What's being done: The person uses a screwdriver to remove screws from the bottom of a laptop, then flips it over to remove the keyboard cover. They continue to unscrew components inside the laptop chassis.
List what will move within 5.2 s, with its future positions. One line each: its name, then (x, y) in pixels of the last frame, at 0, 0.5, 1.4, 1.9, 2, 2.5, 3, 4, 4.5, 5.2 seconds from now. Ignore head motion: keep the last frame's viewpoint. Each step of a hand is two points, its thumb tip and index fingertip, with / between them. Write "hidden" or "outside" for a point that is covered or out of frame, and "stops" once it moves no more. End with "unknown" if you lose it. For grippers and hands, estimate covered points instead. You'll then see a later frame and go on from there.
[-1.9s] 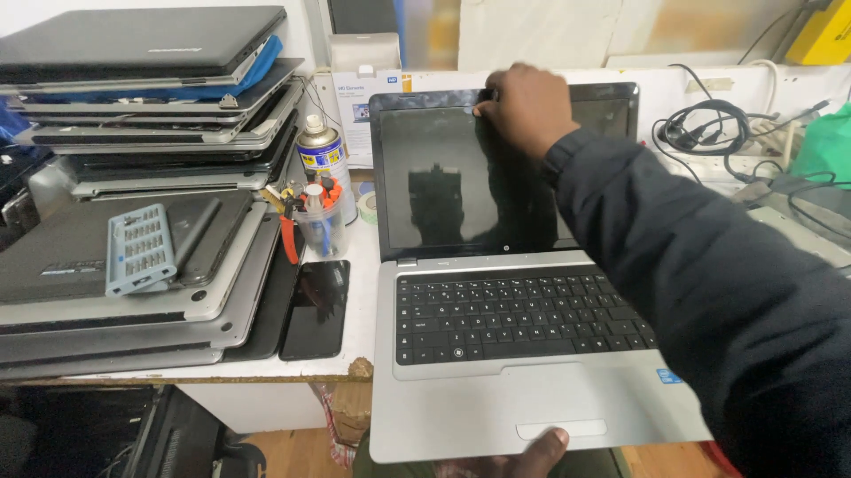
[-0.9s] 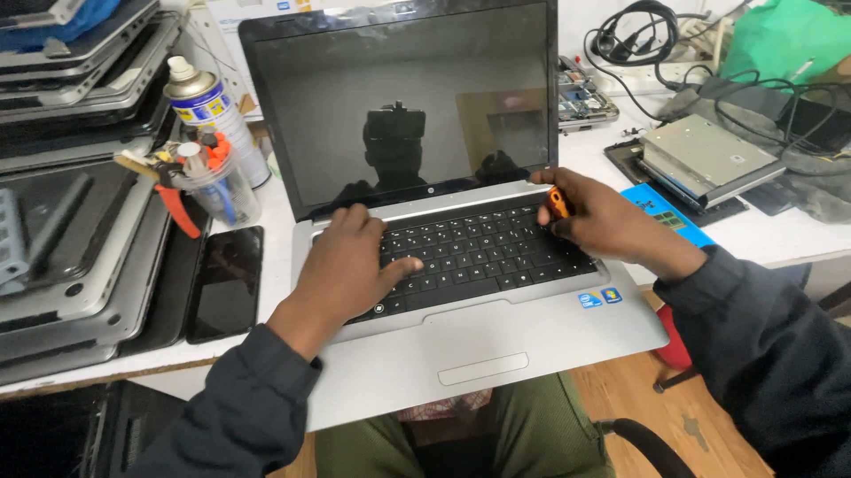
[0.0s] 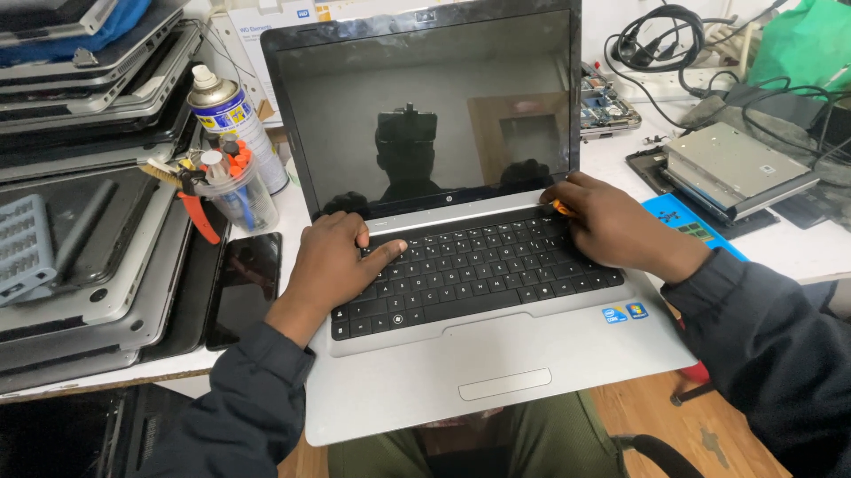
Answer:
black laptop keyboard: (472, 272) (473, 271) (471, 257) (470, 251) (470, 252) (471, 249) (480, 259) (495, 346) stops
orange-handled screwdriver: (561, 207) (567, 202) (585, 182) (591, 176) (593, 175) (602, 167) (683, 192) (718, 393) stops
left hand: (399, 239)/(365, 252) (394, 233)/(363, 248) (387, 246)/(373, 240) (359, 229)/(350, 208) (356, 227)/(348, 207) (348, 225)/(340, 204) (313, 242)/(317, 223) (464, 226)/(462, 243) (466, 206)/(467, 219) (449, 281)/(443, 239)
right hand: (573, 222)/(544, 203) (571, 220)/(548, 200) (556, 206)/(555, 208) (556, 198)/(554, 196) (556, 196)/(553, 194) (562, 189)/(559, 184) (626, 224)/(629, 202) (666, 393)/(662, 388) (660, 384)/(656, 388) (662, 385)/(657, 388)

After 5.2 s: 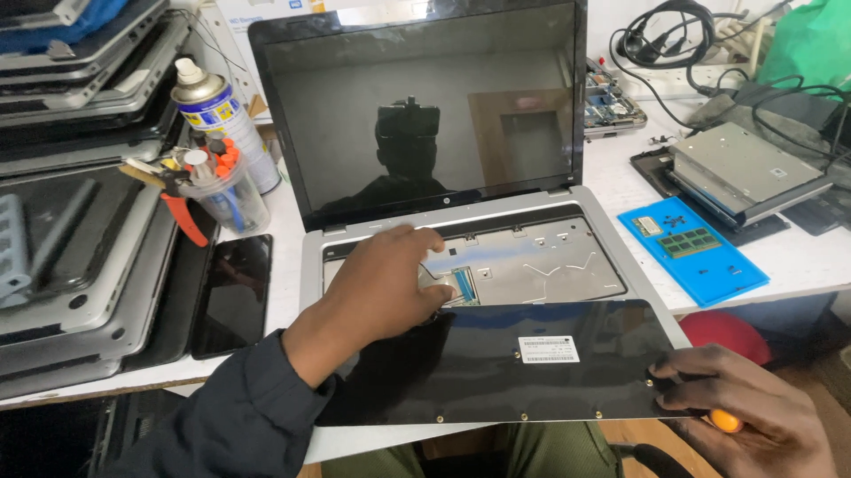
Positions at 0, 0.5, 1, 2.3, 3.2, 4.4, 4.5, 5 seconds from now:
black laptop keyboard: (497, 362) (496, 363) (482, 354) (759, 161) (691, 134) stops
orange-handled screwdriver: (722, 420) (726, 421) (790, 418) outside (706, 289) (543, 255) (537, 255) (407, 275)
left hand: (446, 293)/(440, 248) (424, 306)/(428, 254) (350, 396)/(371, 313) (371, 403)/(366, 332) (415, 388)/(402, 322) (371, 399)/(326, 306) (369, 409)/(315, 309) (365, 446)/(289, 331)
right hand: (669, 409)/(663, 412) (673, 409)/(661, 406) (722, 384)/(718, 376) (843, 244)/outside (697, 233)/(671, 240) (549, 248)/(528, 218) (544, 248)/(520, 219) (409, 276)/(380, 227)

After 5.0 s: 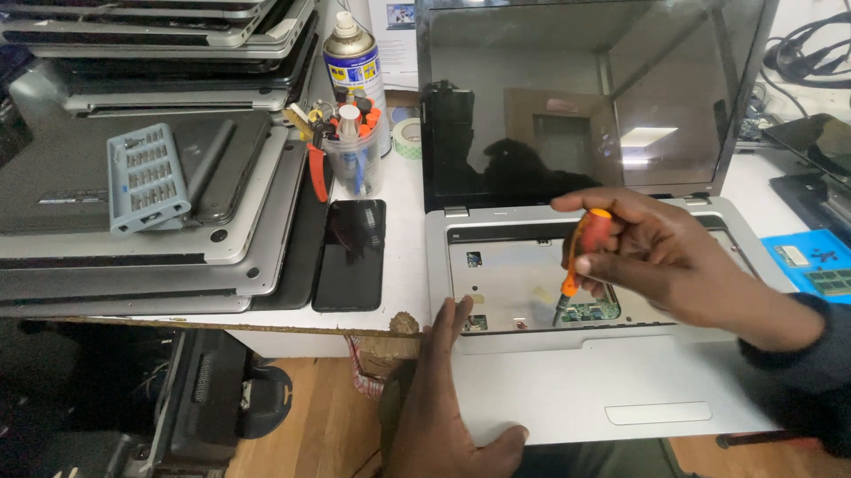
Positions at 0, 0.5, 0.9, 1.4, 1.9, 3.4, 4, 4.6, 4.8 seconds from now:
orange-handled screwdriver: (578, 263) (553, 265) (555, 271) (558, 273) (561, 270) (552, 302) (551, 316) (553, 323) (547, 325)
left hand: (514, 428)/(446, 299) (510, 406)/(446, 316) (509, 411)/(449, 335) (515, 420)/(470, 343) (483, 340)/(479, 272) (425, 276)/(406, 222) (517, 326)/(544, 252) (498, 308)/(517, 246) (529, 328)/(550, 255)
right hand: (584, 264)/(553, 209) (549, 245)/(535, 221) (552, 250)/(540, 227) (555, 252)/(545, 230) (558, 252)/(550, 230) (543, 311)/(527, 262) (539, 311)/(534, 302) (578, 329)/(532, 321) (563, 320)/(529, 317)

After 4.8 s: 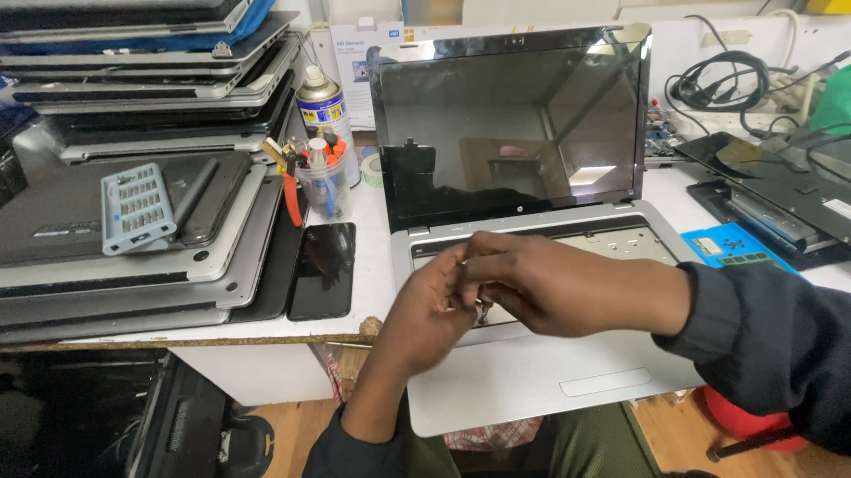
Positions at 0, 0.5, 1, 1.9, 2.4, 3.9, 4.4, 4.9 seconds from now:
orange-handled screwdriver: (483, 300) (487, 284) (486, 289) (492, 293) (497, 290) (667, 262) (628, 263) (622, 265)
left hand: (475, 312)/(487, 247) (497, 313)/(486, 242) (490, 313)/(479, 238) (476, 318)/(474, 240) (473, 321)/(485, 307) (449, 274)/(453, 275) (457, 280)/(462, 271) (432, 303)/(440, 300)
right hand: (494, 293)/(468, 295) (486, 292)/(466, 289) (495, 298)/(466, 293) (506, 291)/(473, 293) (510, 292)/(488, 291) (674, 254)/(678, 226) (630, 257)/(608, 226) (619, 263)/(597, 229)

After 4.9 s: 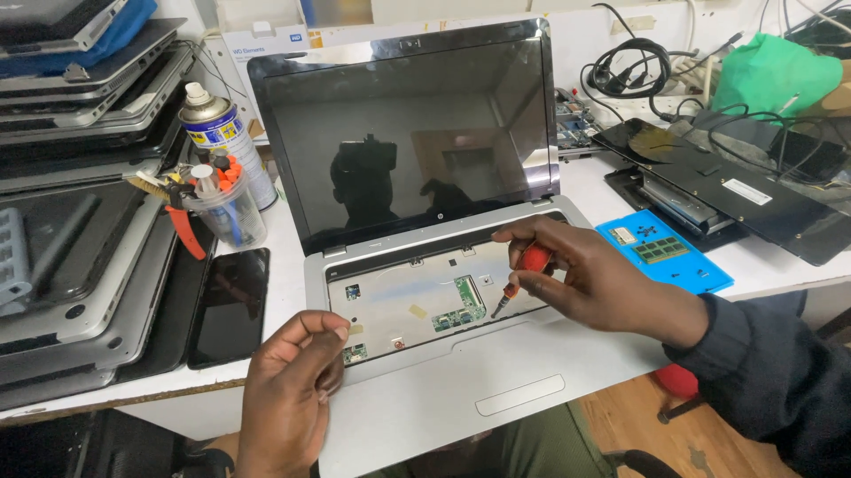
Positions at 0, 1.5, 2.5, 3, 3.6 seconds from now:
orange-handled screwdriver: (521, 278) (502, 285) (517, 238) (513, 261) (507, 280)
left hand: (338, 335)/(347, 330) (387, 359)/(387, 369) stops
right hand: (518, 276)/(495, 241) (495, 287)/(497, 296) (516, 231)/(504, 229) (514, 256)/(497, 256) (518, 272)/(490, 279)

